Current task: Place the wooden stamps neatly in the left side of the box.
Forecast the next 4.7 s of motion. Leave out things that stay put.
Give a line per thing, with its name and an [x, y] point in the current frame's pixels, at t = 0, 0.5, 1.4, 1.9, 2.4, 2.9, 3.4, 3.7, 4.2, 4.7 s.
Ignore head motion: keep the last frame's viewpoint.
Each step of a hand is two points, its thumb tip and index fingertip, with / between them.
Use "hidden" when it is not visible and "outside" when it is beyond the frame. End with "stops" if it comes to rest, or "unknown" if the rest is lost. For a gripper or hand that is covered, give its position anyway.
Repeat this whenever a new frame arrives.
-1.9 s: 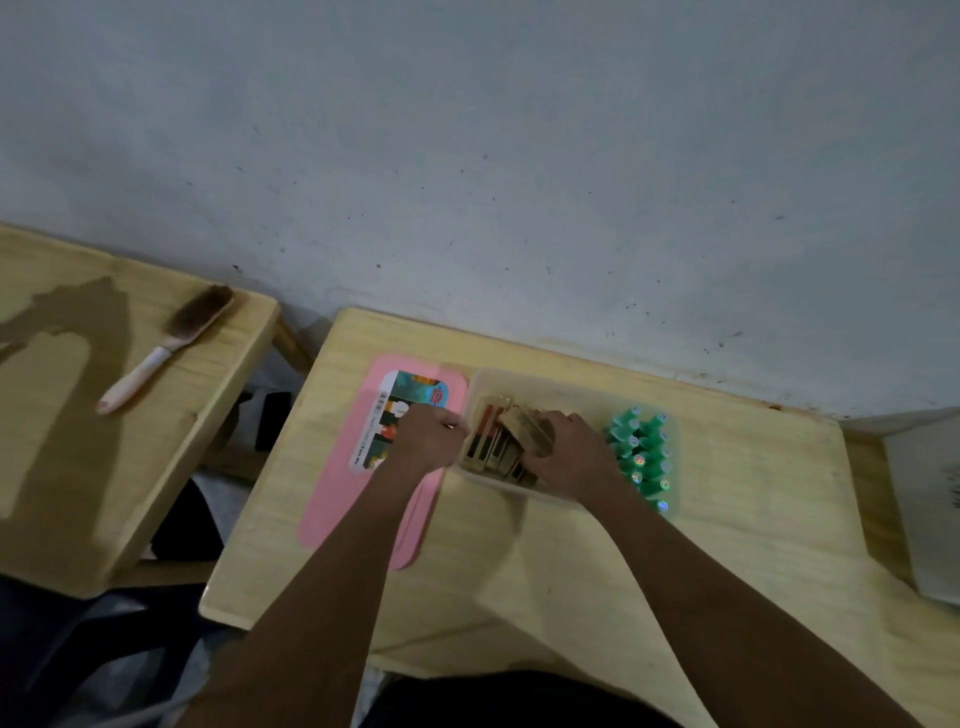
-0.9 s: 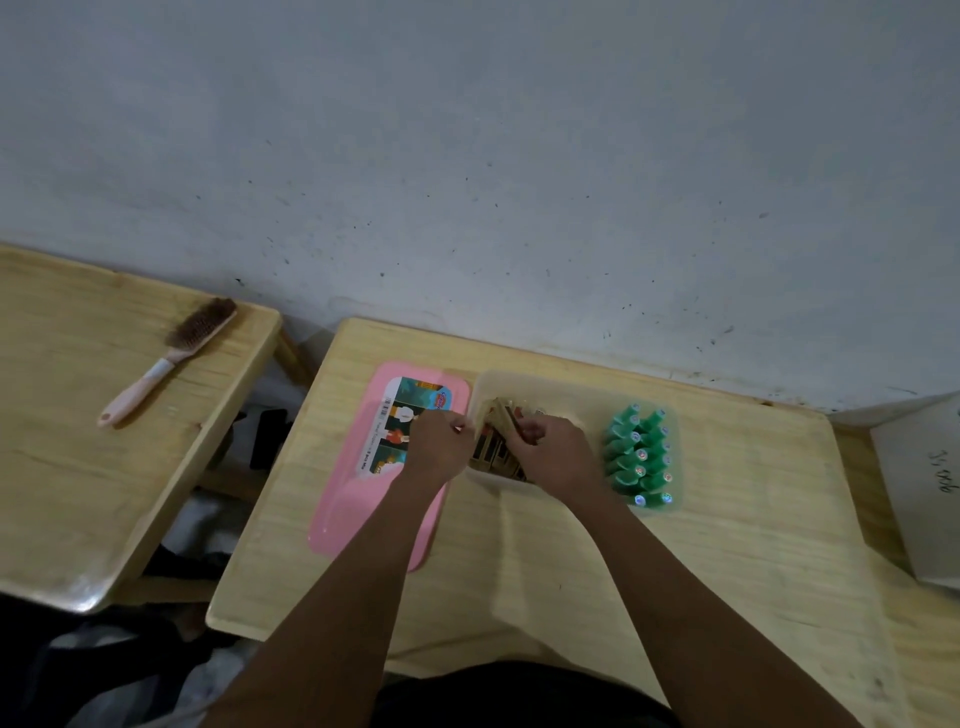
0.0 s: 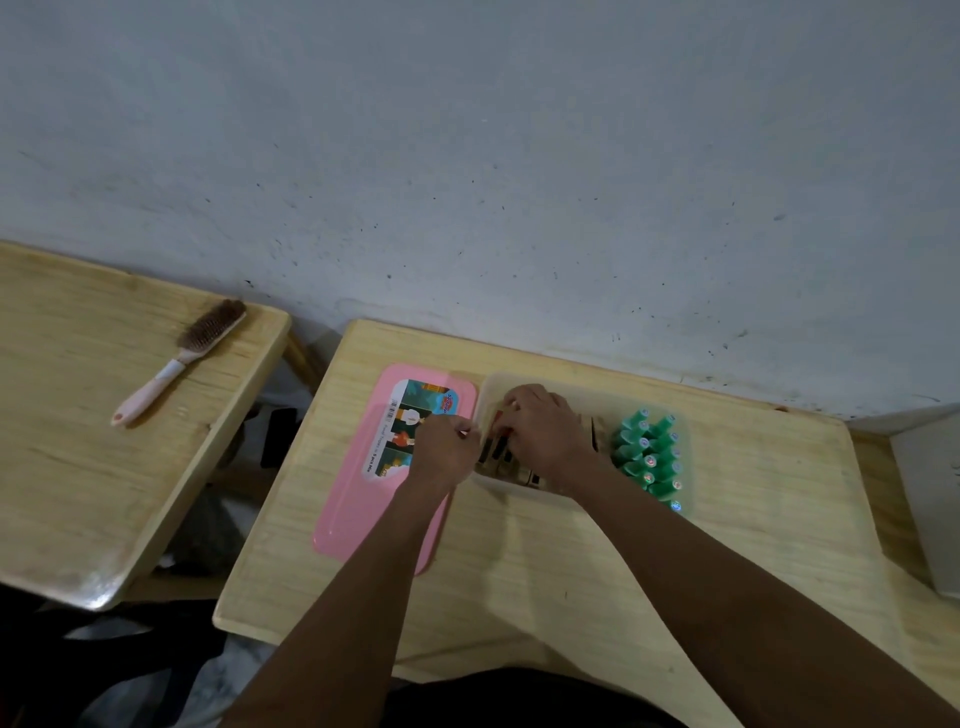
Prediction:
wooden stamp block: hidden [605, 457] [605, 457] [597, 455] [589, 454] [581, 452] [572, 455] [571, 454] [523, 433] [519, 441]
right hand: [513, 434]/[493, 424] [522, 444]/[519, 446] [511, 458]/[505, 458] [518, 419]/[516, 402] [582, 443]/[574, 436] [591, 461]/[583, 453] [570, 467]/[571, 455] [571, 465]/[577, 472] [533, 445]/[529, 434] [524, 429]/[528, 430]

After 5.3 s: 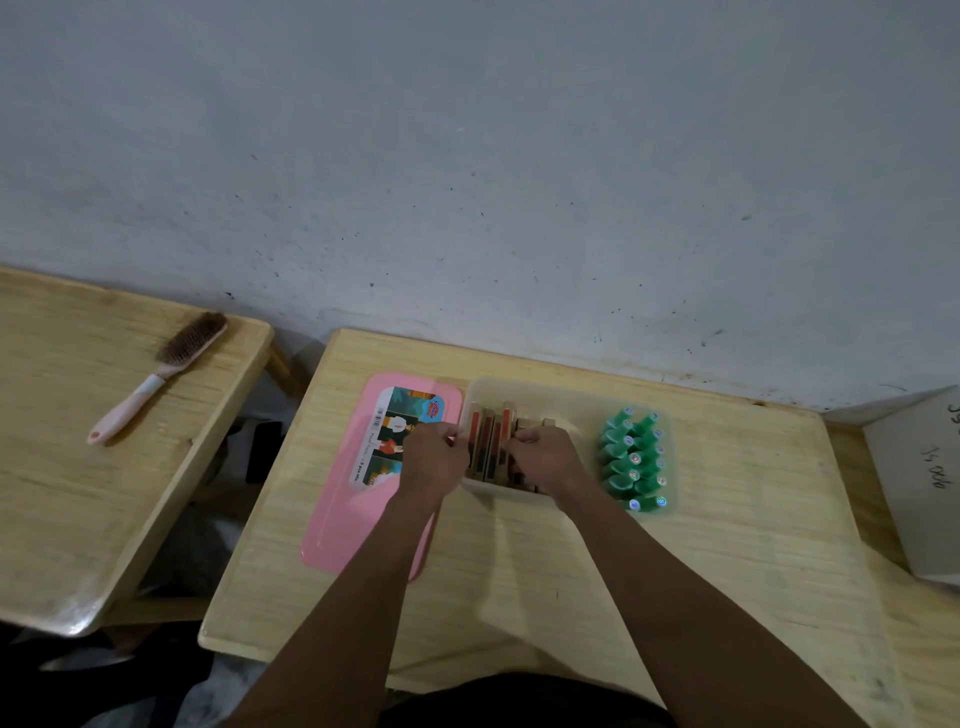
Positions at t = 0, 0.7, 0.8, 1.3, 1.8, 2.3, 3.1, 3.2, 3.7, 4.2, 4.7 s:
wooden stamp block: hidden hidden [547, 454] [544, 454] [543, 454] [546, 454] [521, 429] [520, 431] [525, 441] [496, 442] [495, 446]
right hand: [507, 440]/[512, 458] [521, 436]/[511, 439] [542, 432]/[544, 426] [550, 464]/[550, 477] [536, 462]/[545, 479] [534, 455]/[548, 477] [521, 426]/[506, 442] [520, 424]/[515, 440] [522, 443]/[534, 418] [492, 429]/[499, 430] [512, 422]/[508, 417]

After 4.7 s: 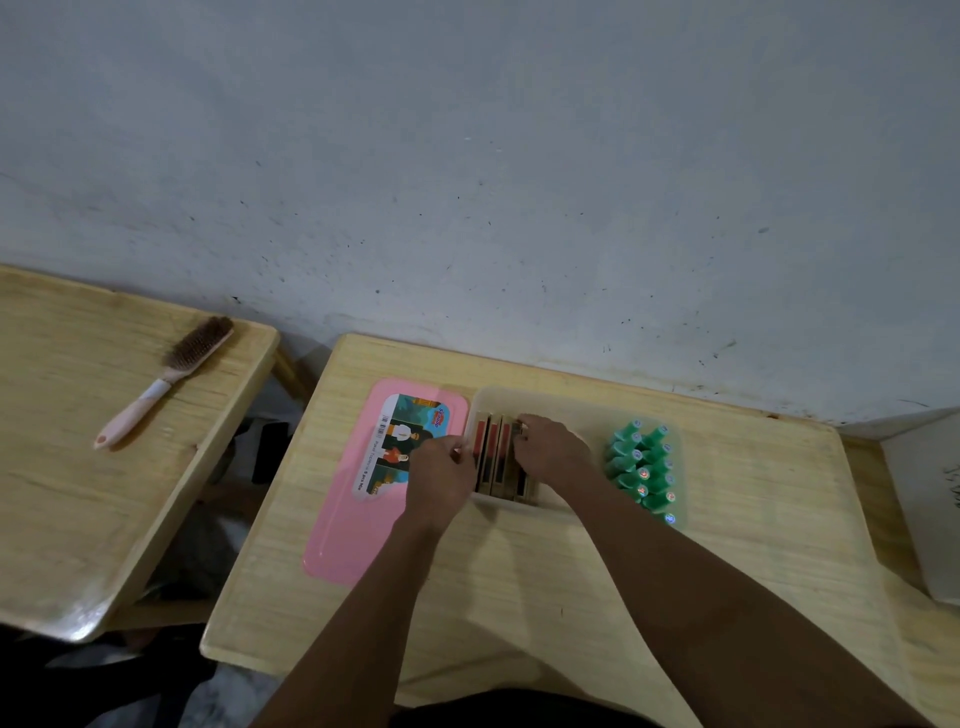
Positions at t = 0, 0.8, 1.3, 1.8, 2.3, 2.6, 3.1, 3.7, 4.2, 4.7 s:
wooden stamp block: hidden [520, 468] [529, 445] [565, 463] [543, 463] [531, 465] [513, 457] [504, 459] stops
wooden stamp block: hidden [536, 479] [536, 479] [536, 479] hidden hidden hidden [548, 444] [544, 445] [519, 456]
right hand: [518, 432]/[514, 426] [532, 434]/[537, 427] [548, 416]/[538, 415] [556, 426]/[543, 437] [538, 431]/[524, 445] [519, 422]/[513, 447] [518, 450]/[517, 444] [564, 459]/[560, 451] [561, 459]/[564, 452] [509, 458]/[508, 467]

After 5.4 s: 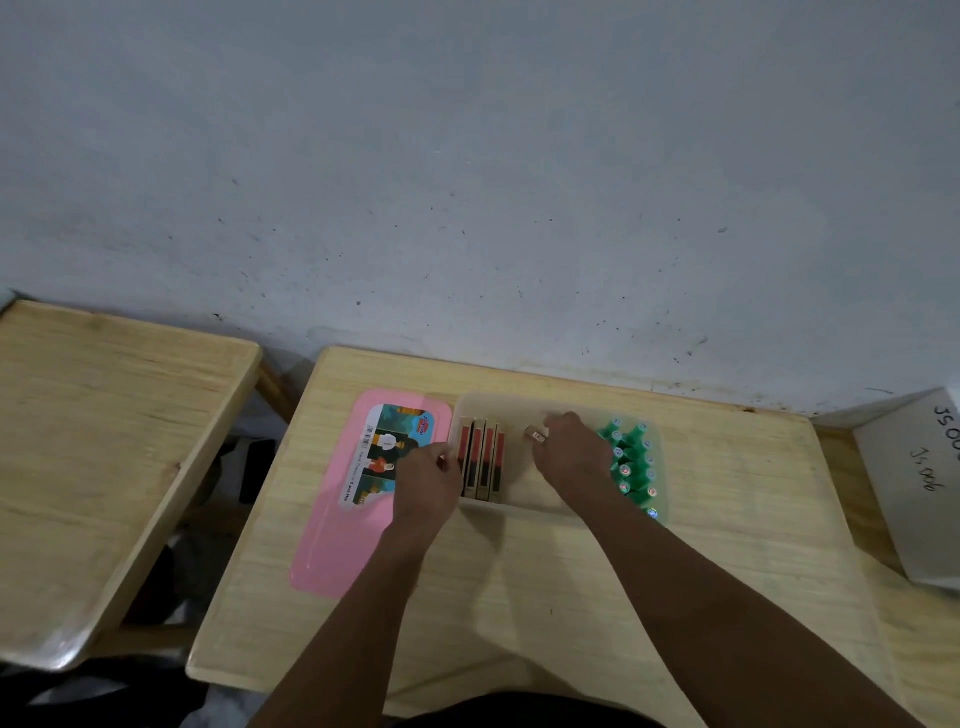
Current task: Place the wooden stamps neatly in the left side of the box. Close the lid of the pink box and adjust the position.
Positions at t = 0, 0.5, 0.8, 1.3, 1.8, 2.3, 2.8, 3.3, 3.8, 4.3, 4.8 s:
pink lid with picture label: [372, 492] [372, 492] [372, 492] [372, 492] [372, 492] [382, 498] [387, 489] [461, 401] [553, 446] [550, 462] [554, 461]
wooden stamp block: [552, 447] [528, 451] [516, 464] [510, 467] [509, 468] [509, 468] [509, 468] hidden hidden hidden hidden
left hand: [447, 451]/[452, 449] [449, 452]/[451, 446] [450, 453]/[451, 446] [449, 453]/[451, 445] [450, 452]/[451, 446] [384, 499]/[342, 488] [366, 449]/[358, 457] [415, 393]/[394, 377] [441, 404]/[442, 424] [446, 454]/[436, 482] [462, 456]/[445, 492]
right hand: [539, 439]/[545, 429] [527, 436]/[518, 437] [522, 450]/[513, 456] [504, 468]/[509, 469] [535, 470]/[522, 467] [502, 510]/[502, 508] [504, 507]/[509, 517] [543, 425]/[528, 420] [633, 421]/[643, 422] [624, 419]/[640, 433] [631, 424]/[637, 430]

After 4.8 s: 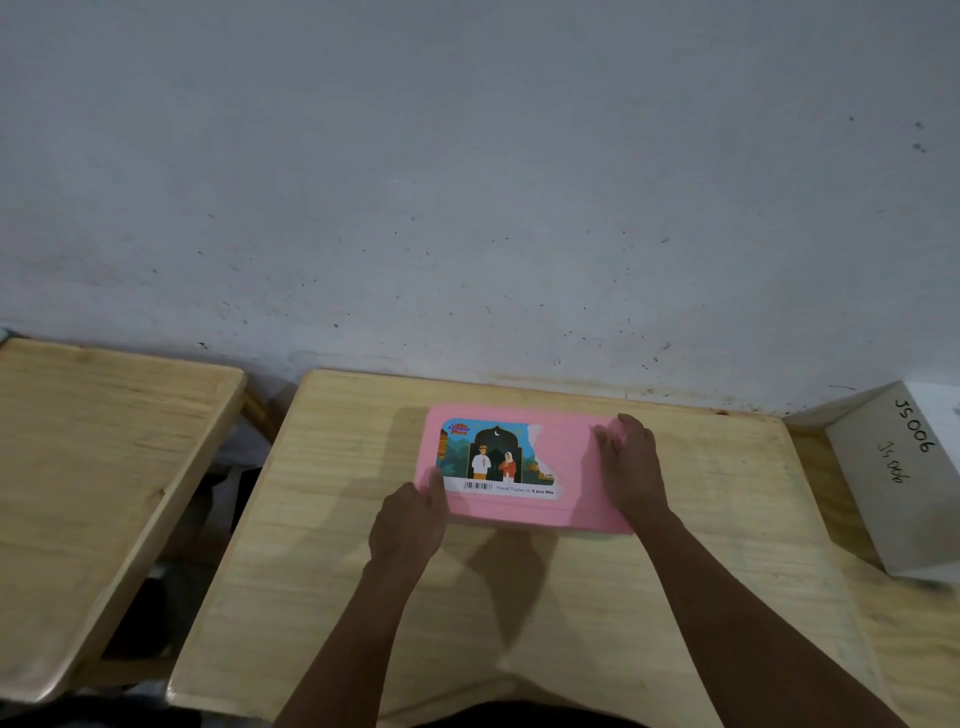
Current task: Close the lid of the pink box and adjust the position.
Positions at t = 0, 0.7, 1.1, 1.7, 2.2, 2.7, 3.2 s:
pink lid with picture label: [526, 468] [535, 469] [529, 467] [533, 466] [535, 467] [540, 431] [543, 409]
translucent plastic box: [526, 483] [535, 483] [529, 480] [533, 473] [535, 479] [539, 444] [543, 420]
left hand: [437, 468]/[424, 505] [448, 466]/[430, 450] [451, 457]/[432, 426] [484, 448]/[465, 412] [446, 437]/[421, 425] [452, 407]/[450, 440] [463, 386]/[463, 418]
right hand: [601, 429]/[609, 436] [637, 448]/[617, 455] [610, 439]/[614, 416] [587, 441]/[598, 418] [623, 452]/[632, 441] [622, 433]/[614, 428] [623, 408]/[616, 409]

